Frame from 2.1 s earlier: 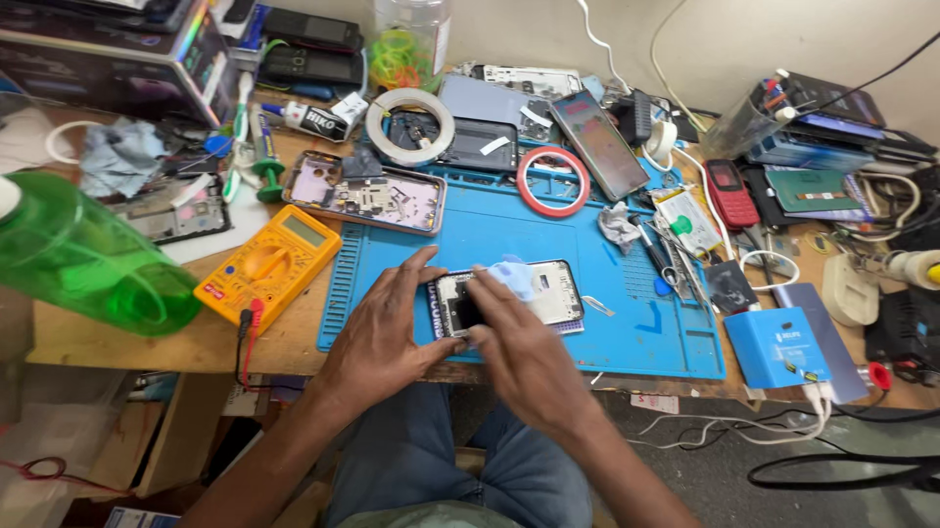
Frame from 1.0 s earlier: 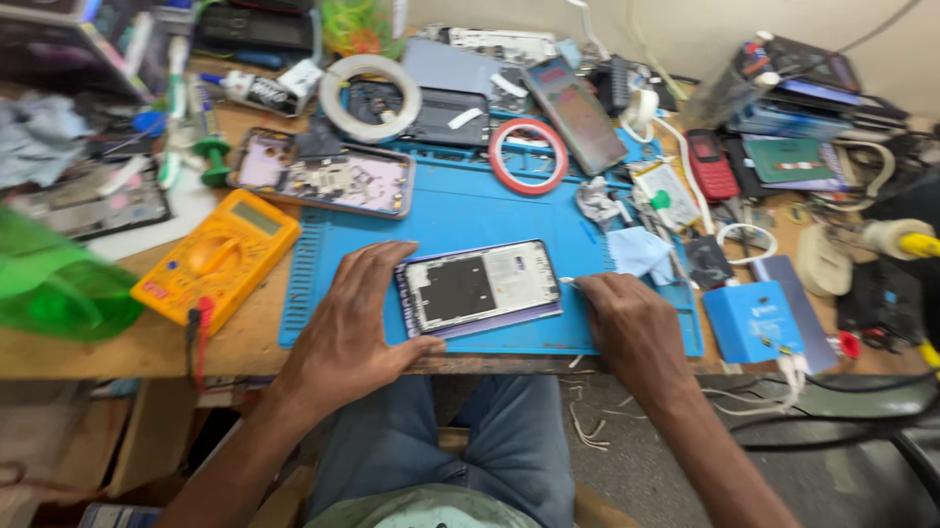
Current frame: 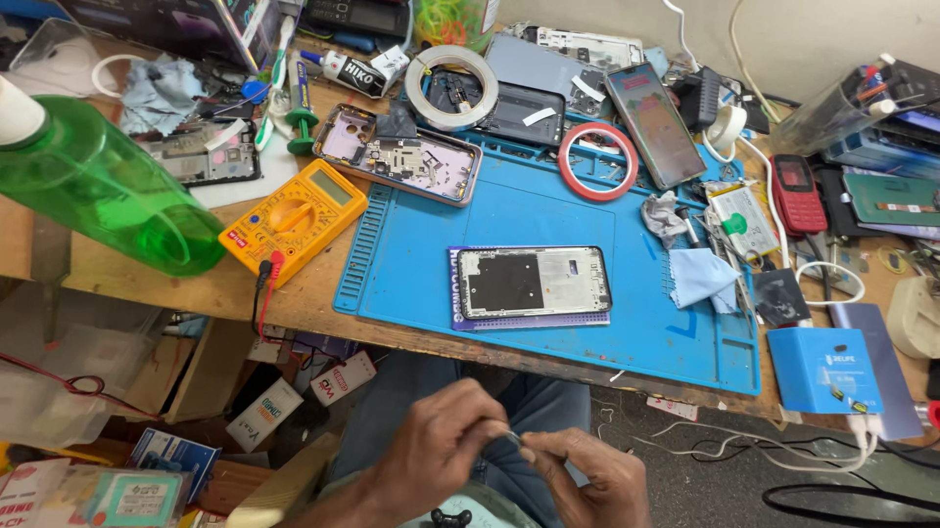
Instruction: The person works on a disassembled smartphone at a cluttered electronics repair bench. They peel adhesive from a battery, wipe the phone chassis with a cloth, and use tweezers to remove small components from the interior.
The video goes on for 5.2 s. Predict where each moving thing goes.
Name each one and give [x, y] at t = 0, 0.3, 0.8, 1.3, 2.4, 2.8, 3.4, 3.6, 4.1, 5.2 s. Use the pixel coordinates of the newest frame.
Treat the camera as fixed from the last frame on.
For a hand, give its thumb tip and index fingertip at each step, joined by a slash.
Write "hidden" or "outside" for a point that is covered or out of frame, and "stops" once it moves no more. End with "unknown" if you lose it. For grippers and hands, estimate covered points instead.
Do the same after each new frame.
light blue cleaning cloth: [702, 277] [702, 277] [702, 277] [702, 277] [702, 277] [702, 277] [702, 277] [668, 273] [517, 304] [490, 288]
small metal blade: [513, 437] [518, 420] [565, 419] [583, 295] [551, 267] [548, 274] [611, 314] stops
left hand: [499, 417]/[488, 419] [463, 421]/[455, 409] [386, 454]/[367, 447] [442, 393]/[437, 308] [469, 319]/[452, 236] [469, 319]/[453, 235] [469, 328]/[449, 243] [470, 328]/[450, 241] [468, 329]/[447, 244] [466, 338]/[451, 234]
right hand: [533, 451]/[534, 438] [538, 437]/[536, 412] [575, 426]/[571, 414] [591, 304]/[593, 289] [566, 279]/[567, 267] [562, 275]/[563, 266] [668, 289]/[679, 269] [683, 271]/[693, 259] [541, 318]/[529, 282] [515, 312]/[482, 288]

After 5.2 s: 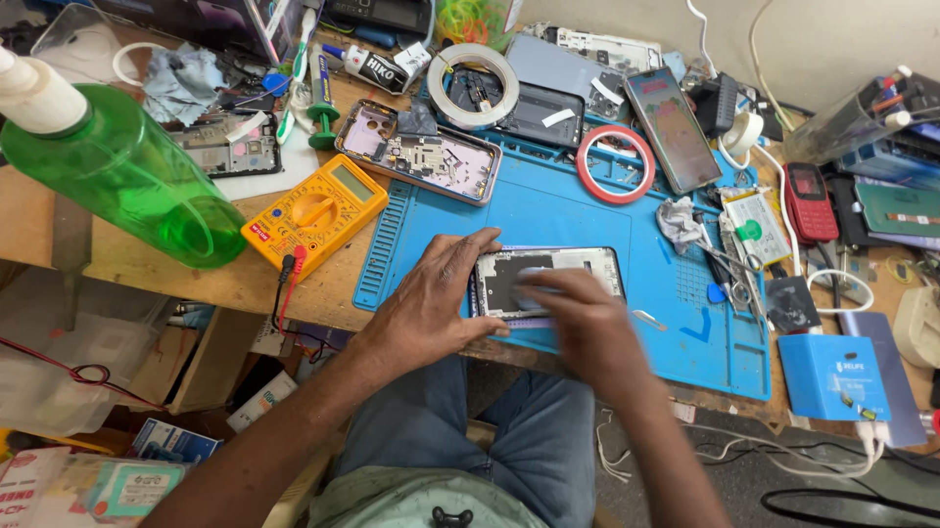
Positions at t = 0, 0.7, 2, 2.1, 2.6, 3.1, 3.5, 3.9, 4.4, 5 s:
light blue cleaning cloth: [529, 286] hidden [595, 276] [557, 269] [756, 276] [764, 275] [770, 275] stops
long metal tweezers: [749, 279] [749, 279] [749, 279] [749, 279] hidden hidden hidden [788, 393] [602, 456] [655, 429]
left hand: [501, 334]/[494, 229] [502, 326]/[493, 234] [490, 335]/[479, 230] [489, 334]/[483, 229] [492, 330]/[487, 220] [490, 335]/[479, 227] [495, 338]/[482, 225] [458, 332]/[456, 324] [529, 477]/[537, 451] [483, 366]/[473, 336]
right hand: [551, 312]/[521, 285] [584, 323]/[567, 295] [589, 270]/[587, 254] [565, 268]/[561, 253] [778, 278]/[780, 249] [704, 262]/[719, 252] [754, 308]/[764, 287] [774, 382]/[802, 356] [592, 461]/[598, 433] [616, 413]/[614, 403]

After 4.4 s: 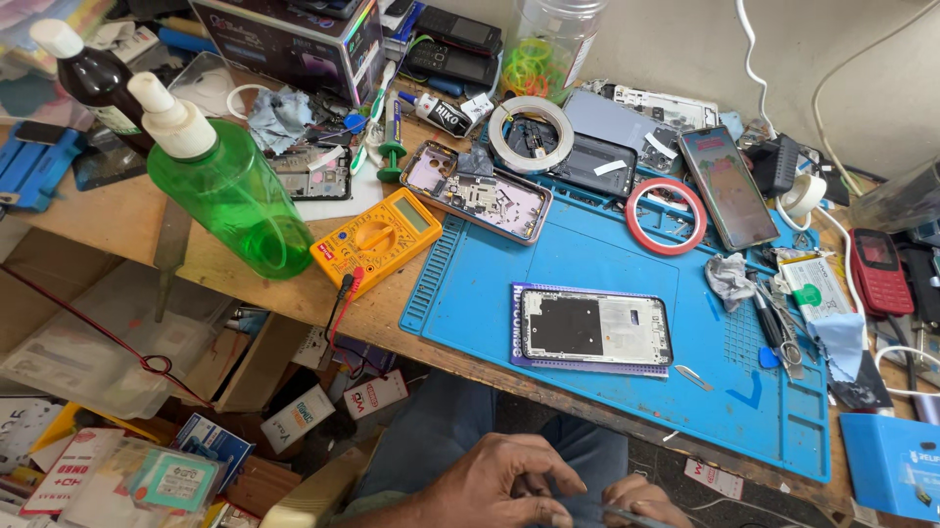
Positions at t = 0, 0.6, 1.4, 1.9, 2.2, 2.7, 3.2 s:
long metal tweezers: [639, 516] [696, 488] [618, 332] [617, 335] [617, 342] [622, 350] [611, 353]
left hand: [559, 518]/[569, 492] [522, 395]/[516, 365] [543, 367]/[514, 234] [540, 365]/[517, 238] [537, 363]/[517, 239] [539, 362]/[521, 246] [539, 367]/[529, 255]
right hand: [627, 521]/[636, 491] [655, 466]/[653, 455] [564, 320]/[569, 295] [565, 316]/[572, 293] [567, 318]/[571, 297] [572, 316]/[579, 295] [570, 323]/[578, 302]

